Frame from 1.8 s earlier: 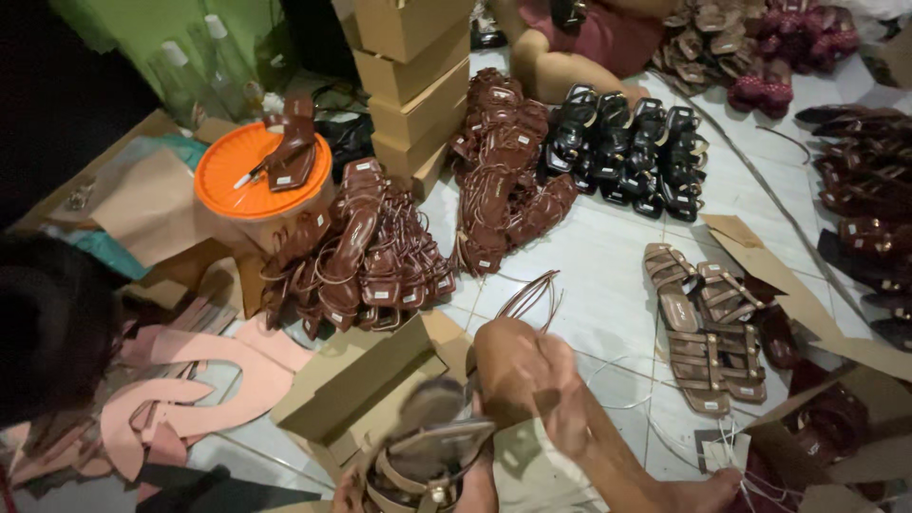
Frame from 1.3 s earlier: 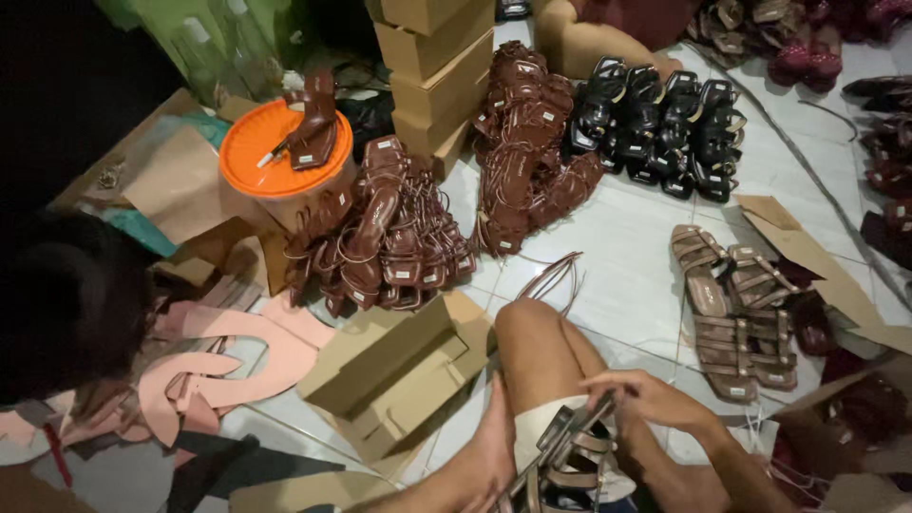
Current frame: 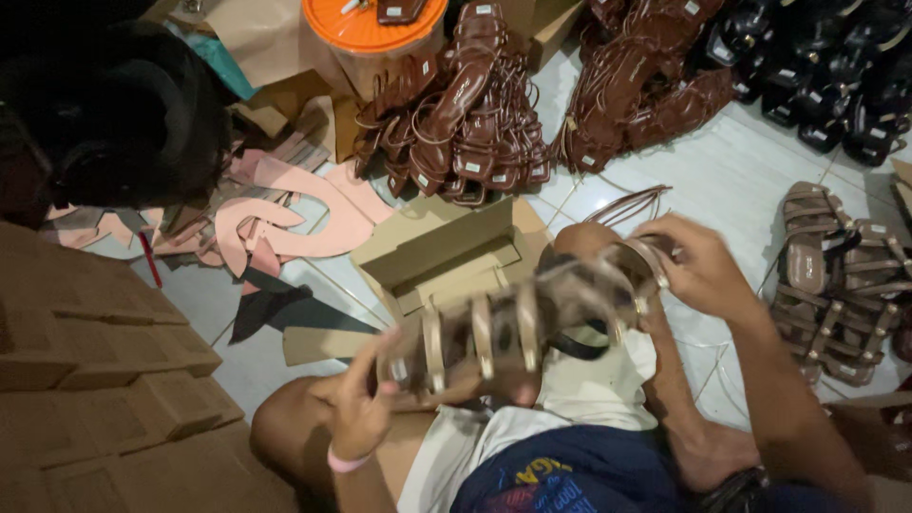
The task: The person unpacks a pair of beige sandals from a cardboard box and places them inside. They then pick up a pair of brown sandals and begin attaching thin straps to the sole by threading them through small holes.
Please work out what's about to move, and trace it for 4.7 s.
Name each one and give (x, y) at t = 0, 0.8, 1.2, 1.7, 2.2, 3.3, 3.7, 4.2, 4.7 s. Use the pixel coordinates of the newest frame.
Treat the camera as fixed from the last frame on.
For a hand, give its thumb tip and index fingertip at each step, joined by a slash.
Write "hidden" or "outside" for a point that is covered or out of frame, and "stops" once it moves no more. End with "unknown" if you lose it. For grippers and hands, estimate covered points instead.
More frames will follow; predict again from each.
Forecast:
beige strappy sandal: (477, 342) (488, 343) (458, 279) (459, 266) hidden hidden hidden hidden hidden
beige strappy sandal: (591, 292) (586, 309) (653, 277) (572, 280) (477, 250) (468, 260) (455, 258) outside outside
cardboard shoe box: (456, 265) (456, 265) (456, 265) (456, 265) (456, 265) (462, 250) (458, 258) outside outside
left hand: (398, 367)/(399, 324) (412, 356)/(422, 331) (403, 321)/(395, 286) (409, 303)/(406, 279) (425, 303)/(420, 274) (424, 300)/(408, 276) (439, 312)/(369, 296) outside outside
right hand: (645, 262)/(631, 245) (615, 290)/(596, 282) (714, 279)/(692, 257) (618, 253)/(604, 249) (511, 223)/(504, 210) (507, 240)/(502, 211) (526, 258)/(528, 218) (380, 494)/(328, 452) (410, 442)/(389, 434)

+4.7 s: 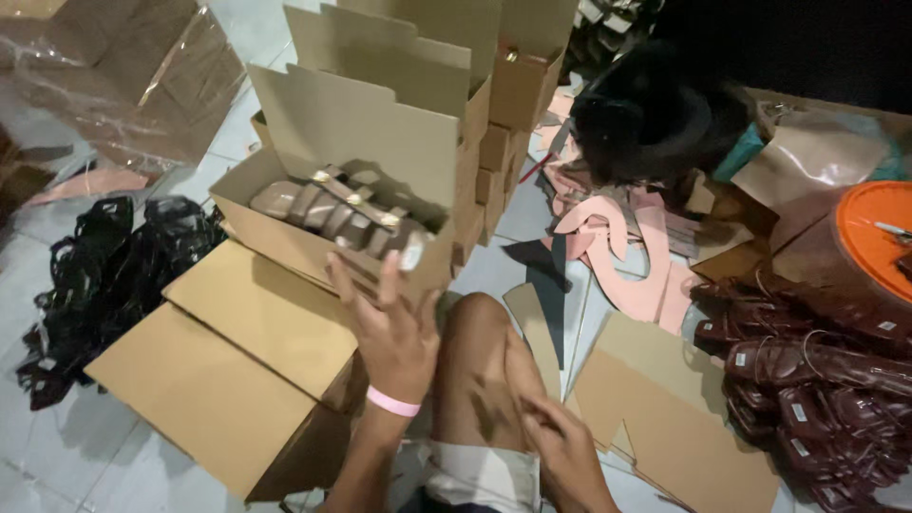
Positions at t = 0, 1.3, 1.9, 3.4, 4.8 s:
cardboard shoe box: (677, 427) (723, 469) outside (680, 457) (681, 468)
left hand: (439, 299)/(388, 258) (631, 463)/(667, 470) (656, 506)/outside (639, 420)/(668, 409) (644, 440)/(654, 423)
right hand: (531, 421)/(530, 398) outside/(648, 502) outside (687, 471)/(697, 488) outside

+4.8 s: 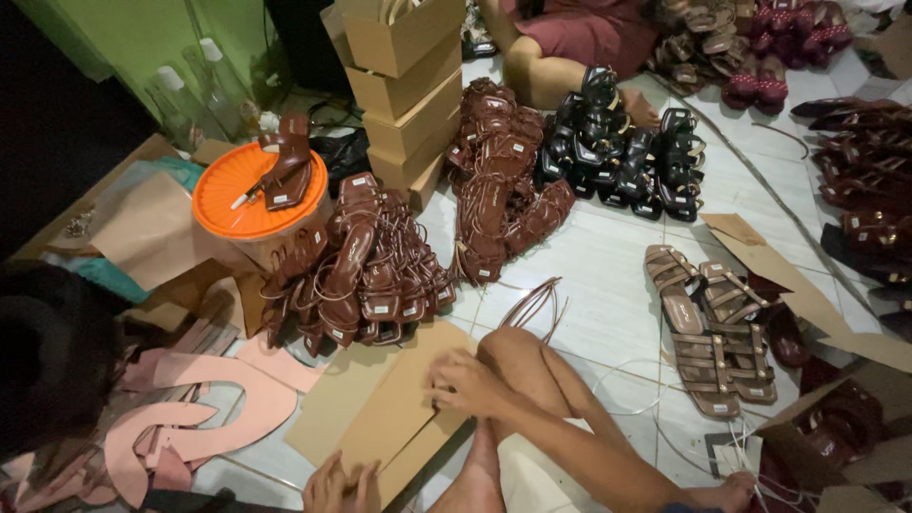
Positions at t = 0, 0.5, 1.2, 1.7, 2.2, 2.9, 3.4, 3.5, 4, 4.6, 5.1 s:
beige strappy sandal: (698, 361) (698, 361) (698, 361) (679, 365) (630, 373) (462, 510) outside outside outside outside outside
beige strappy sandal: (671, 279) (671, 279) (671, 279) (669, 297) (642, 331) (455, 495) outside outside outside (408, 460) (438, 431)
cardboard shoe box: (403, 413) (395, 458) stops
left hand: (373, 459)/(356, 451) (454, 467)/(431, 453) (537, 491)/(505, 450) (553, 499)/(514, 444) outside/(519, 439) outside outside outside outside outside outside/(310, 505)
right hand: (431, 398)/(425, 372) (432, 450)/(435, 422) (599, 345)/(623, 305) (655, 370)/(685, 350) (612, 362)/(635, 340) outside/(549, 504) (506, 481)/(506, 442) (485, 511)/(482, 459) outside/(476, 481) (527, 425)/(553, 365) (555, 409)/(575, 365)

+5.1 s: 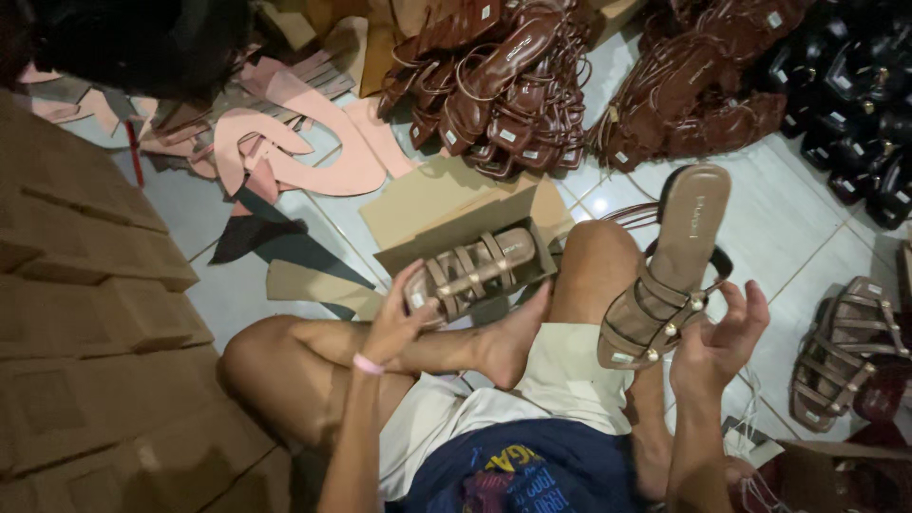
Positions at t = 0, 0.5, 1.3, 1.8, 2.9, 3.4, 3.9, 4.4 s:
beige strappy sandal: (470, 275) (499, 265) (559, 257) (559, 257) hidden hidden hidden hidden
beige strappy sandal: (667, 268) (645, 295) (586, 306) (568, 280) (490, 267) (482, 290) (466, 290) (427, 317)
cardboard shoe box: (463, 256) (463, 256) (463, 256) (463, 256) (463, 256) (463, 256) (469, 283) (441, 299)
left hand: (424, 306)/(416, 262) (438, 278)/(438, 270) (488, 274)/(500, 284) (513, 329)/(478, 312) (443, 314)/(427, 284) (432, 334)/(421, 301) (422, 335)/(413, 305) (404, 349)/(352, 335)
right hand: (687, 313)/(749, 288) (679, 323)/(728, 288) (639, 310)/(676, 290) (681, 252)/(628, 233) (541, 272)/(532, 233) (533, 293)/(518, 251) (529, 288)/(507, 249) (503, 278)/(504, 237)

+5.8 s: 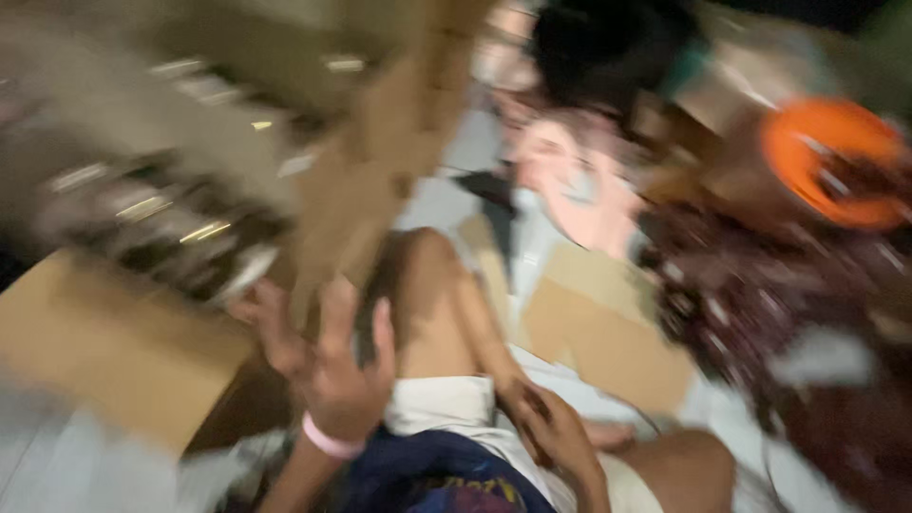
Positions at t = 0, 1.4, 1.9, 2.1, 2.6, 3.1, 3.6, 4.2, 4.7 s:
cardboard shoe box: (606, 328) (578, 353) (600, 353) (601, 365) (602, 378) (582, 365) (591, 352) (622, 369) (622, 369)
left hand: (392, 320)/(366, 288) (574, 307)/(576, 277) (590, 333)/(611, 318) (589, 325)/(610, 308) (583, 338)/(587, 325) (582, 332)/(583, 321) (639, 307)/(631, 326) outside (751, 486)/(744, 474)
right hand: (525, 413)/(527, 390) (651, 384)/(663, 397) (670, 364)/(679, 356) (693, 386)/(725, 379) (677, 407)/(684, 393) (659, 385)/(688, 379) (634, 423)/(652, 385) outside outside

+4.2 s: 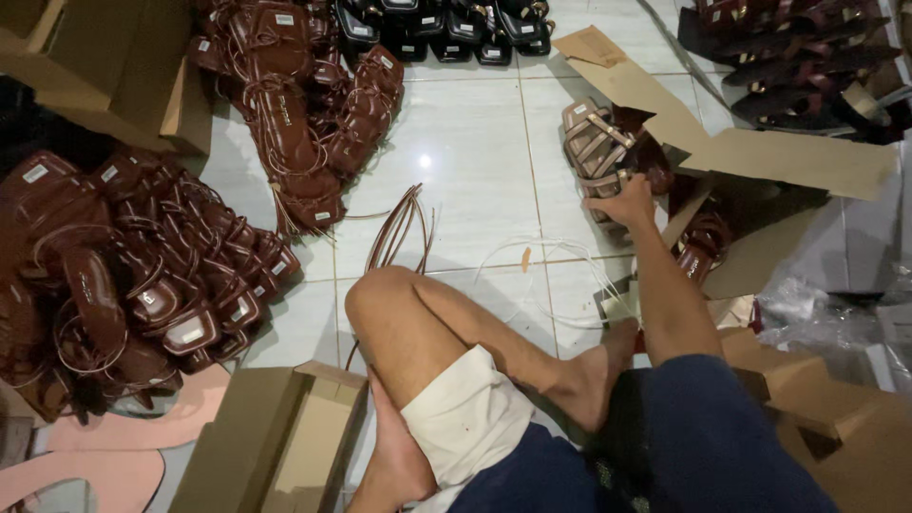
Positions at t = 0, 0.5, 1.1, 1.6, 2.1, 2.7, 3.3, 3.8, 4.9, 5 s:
beige strappy sandal: (601, 171) (448, 239) outside outside outside outside outside (272, 480) hidden hidden
beige strappy sandal: (593, 135) (485, 165) outside outside outside (352, 496) (418, 440) (404, 442) outside outside
cardboard shoe box: (302, 445) (302, 445) (302, 445) (302, 445) (302, 445) (302, 445) (302, 445) (302, 445) (258, 479) (265, 472)
left hand: (367, 368)/(470, 362) (330, 438)/(333, 396) outside outside outside outside outside outside outside outside
right hand: (581, 200)/(634, 170) (471, 271)/(484, 246) outside/(303, 486) outside (372, 478)/(360, 465) (388, 403)/(375, 414) (457, 333)/(446, 337) (439, 339)/(429, 341) (287, 450)/(246, 414) (293, 446)/(252, 411)

